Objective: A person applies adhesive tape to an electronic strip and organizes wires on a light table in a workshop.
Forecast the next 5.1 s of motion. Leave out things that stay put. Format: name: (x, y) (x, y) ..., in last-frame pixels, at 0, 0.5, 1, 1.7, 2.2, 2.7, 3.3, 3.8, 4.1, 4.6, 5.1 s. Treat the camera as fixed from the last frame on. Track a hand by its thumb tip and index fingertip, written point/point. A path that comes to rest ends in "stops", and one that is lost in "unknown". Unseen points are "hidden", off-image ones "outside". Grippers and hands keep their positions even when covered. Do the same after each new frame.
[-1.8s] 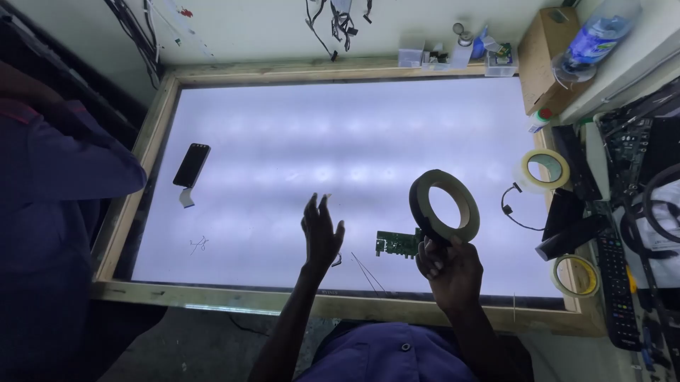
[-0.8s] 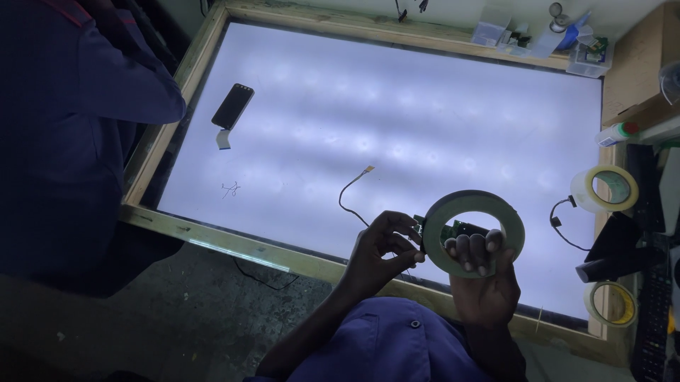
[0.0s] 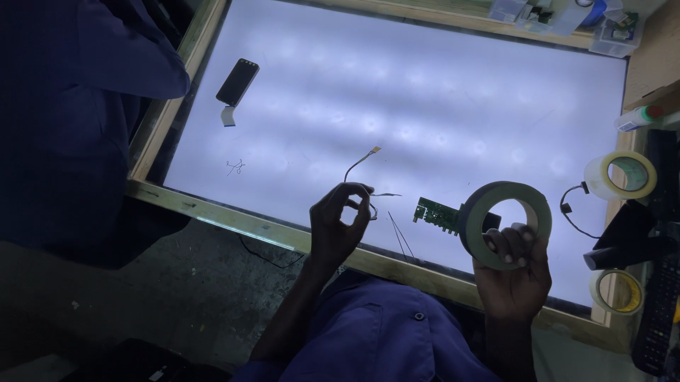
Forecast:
roll of black tape with yellow-green sides: (506, 225) (495, 250) (488, 254) (483, 251) (457, 254) (458, 287) (458, 285) (461, 286) (455, 292) (461, 265) (486, 293)
short piece of black tape: (385, 194) (314, 191) (309, 196) (307, 217) (307, 214) (303, 218) stops
left hand: (366, 197)/(368, 200) (309, 198)/(302, 199) (314, 201)/(315, 202) (294, 219)/(297, 215) (311, 215)/(310, 199) (440, 270)/(446, 251) (433, 264)/(434, 265) (402, 226)/(404, 227) (377, 204)/(401, 214) (387, 216)/(400, 216) (430, 244)/(429, 243)
right hand: (538, 239)/(531, 242) (524, 262)/(516, 268) (514, 268)/(508, 273) (505, 263)/(498, 268) (475, 275)/(469, 278) (451, 303)/(457, 307) (450, 302)/(452, 307) (463, 309)/(463, 314) (453, 317)/(454, 318) (487, 267)/(480, 269) (516, 291)/(508, 290)

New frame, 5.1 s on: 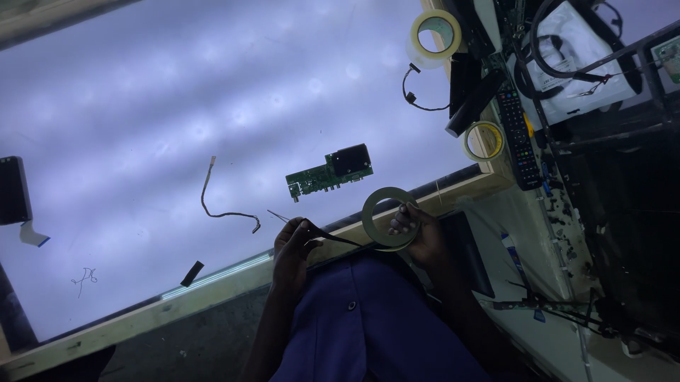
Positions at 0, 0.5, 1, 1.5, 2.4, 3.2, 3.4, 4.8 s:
roll of black tape with yellow-green sides: (391, 219) (397, 206) (397, 204) stops
left hand: (306, 224)/(307, 221) (319, 243)/(316, 242) (326, 250)/(322, 246) (328, 255)/(322, 251) (330, 244)/(331, 229) (352, 240)/(352, 239) (351, 241)/(352, 237) (333, 265)/(343, 260)
right hand: (407, 205)/(401, 209) (405, 197)/(408, 186) (401, 212)/(417, 183) (352, 243)/(353, 240) (345, 237)/(344, 238) (409, 216)/(407, 212) (459, 185)/(456, 179) (373, 311)/(380, 273)

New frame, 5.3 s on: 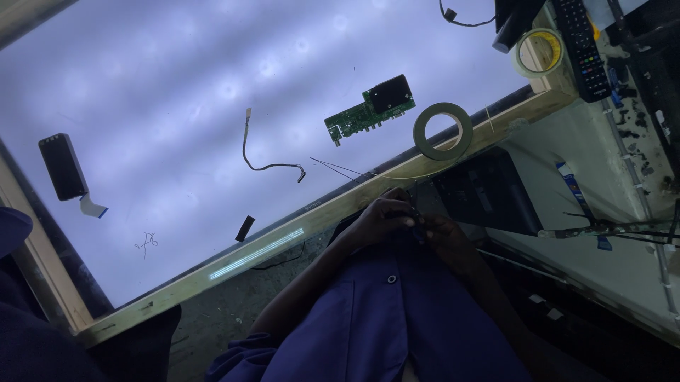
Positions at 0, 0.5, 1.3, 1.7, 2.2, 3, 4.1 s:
dark-handled scissors: (416, 220) (448, 201) (435, 186) (431, 179) (429, 180) (427, 180) (511, 92)
left hand: (415, 223)/(416, 219) (419, 186)/(418, 167) (424, 166)/(421, 166) (423, 164)/(421, 164) (422, 164)/(420, 164) (421, 164)/(417, 163) (290, 111)/(270, 77)
right hand: (424, 234)/(418, 219) (441, 223)/(440, 208) (435, 203)/(430, 187) (426, 200)/(422, 188) (424, 199)/(421, 191) (421, 201)/(420, 191) (502, 116)/(515, 114)

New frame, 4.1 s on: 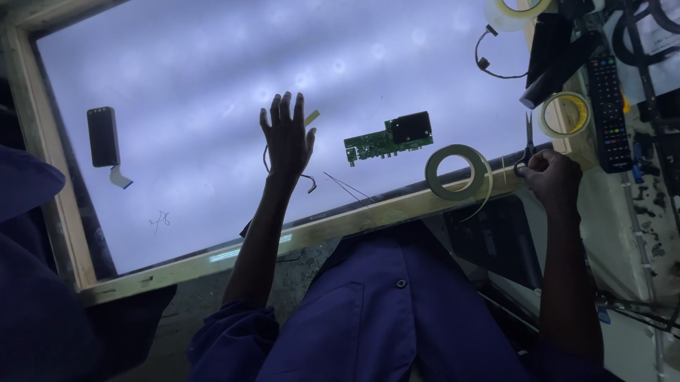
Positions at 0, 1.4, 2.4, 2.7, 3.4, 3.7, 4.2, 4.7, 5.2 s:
roll of black tape with yellow-green sides: (457, 172) (469, 159) (458, 129) (449, 144) (401, 152) (395, 146) (387, 145) (369, 162) (376, 160)
strip of tape with yellow backing: (308, 119) (292, 130) stops
left hand: (313, 129)/(300, 96) (453, 171)/(455, 175) (440, 145)/(434, 113) (418, 166)/(409, 135) (351, 173)/(347, 143) (339, 171)/(337, 137) (337, 175)/(325, 149) (352, 186)/(342, 159) (351, 180)/(343, 151)
right hand: (517, 169)/(529, 170) (493, 181)/(508, 133) (481, 129)/(495, 95) (469, 145)/(484, 110) (421, 149)/(433, 109) (420, 143)/(437, 101) (417, 147)/(430, 113) (387, 153)/(380, 129) (407, 151)/(401, 123)

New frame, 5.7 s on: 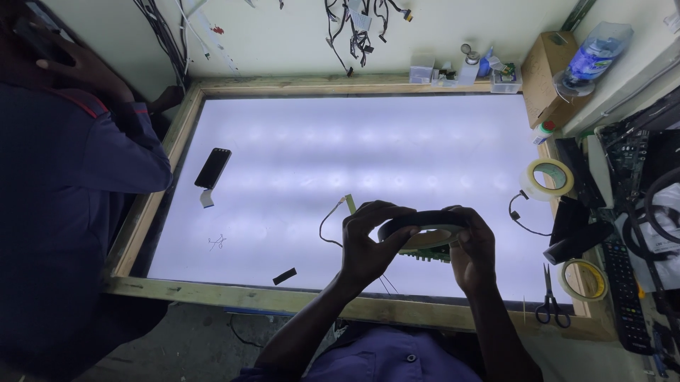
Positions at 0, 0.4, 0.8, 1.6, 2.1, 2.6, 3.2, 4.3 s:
roll of black tape with yellow-green sides: (423, 228) (430, 225) (434, 224) (423, 228) (418, 232) (416, 233) (428, 229) (408, 228)
left hand: (419, 229)/(413, 210) (418, 227)/(414, 206) (416, 226)/(411, 207) (420, 234)/(414, 213) (422, 240)/(417, 220) (424, 242)/(420, 217) (411, 233)/(430, 237) (431, 261)/(418, 256)
right hand: (464, 229)/(453, 210) (458, 225)/(452, 209) (474, 229)/(464, 218) (466, 231)/(449, 214) (451, 236)/(434, 220) (438, 240)/(430, 224) (412, 261)/(427, 257) (431, 243)/(434, 239)

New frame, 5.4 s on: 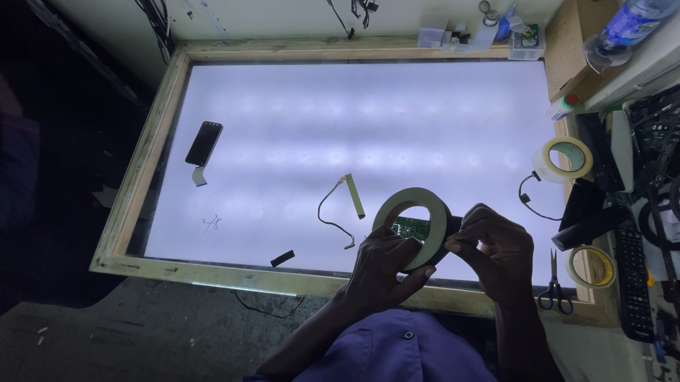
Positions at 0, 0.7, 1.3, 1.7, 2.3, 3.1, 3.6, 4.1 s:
roll of black tape with yellow-green sides: (414, 229) (411, 230) (416, 236) (414, 231) (265, 273) (222, 291) (261, 287) (287, 289)
short piece of black tape: (282, 258) (282, 258) (282, 258) (282, 258) (282, 258) (281, 258) (279, 257) (292, 280)
left hand: (435, 270)/(417, 263) (434, 272)/(415, 263) (427, 282)/(417, 271) (420, 266)/(414, 257) (265, 284)/(277, 284) (219, 307)/(234, 305) (260, 292)/(272, 301) (292, 292)/(294, 301)
right hand: (446, 241)/(450, 244) (445, 240)/(449, 244) (434, 260)/(438, 183) (417, 254)/(424, 192) (322, 256)/(322, 245) (290, 257)/(294, 258) (289, 255)/(289, 253) (310, 273)/(301, 277)

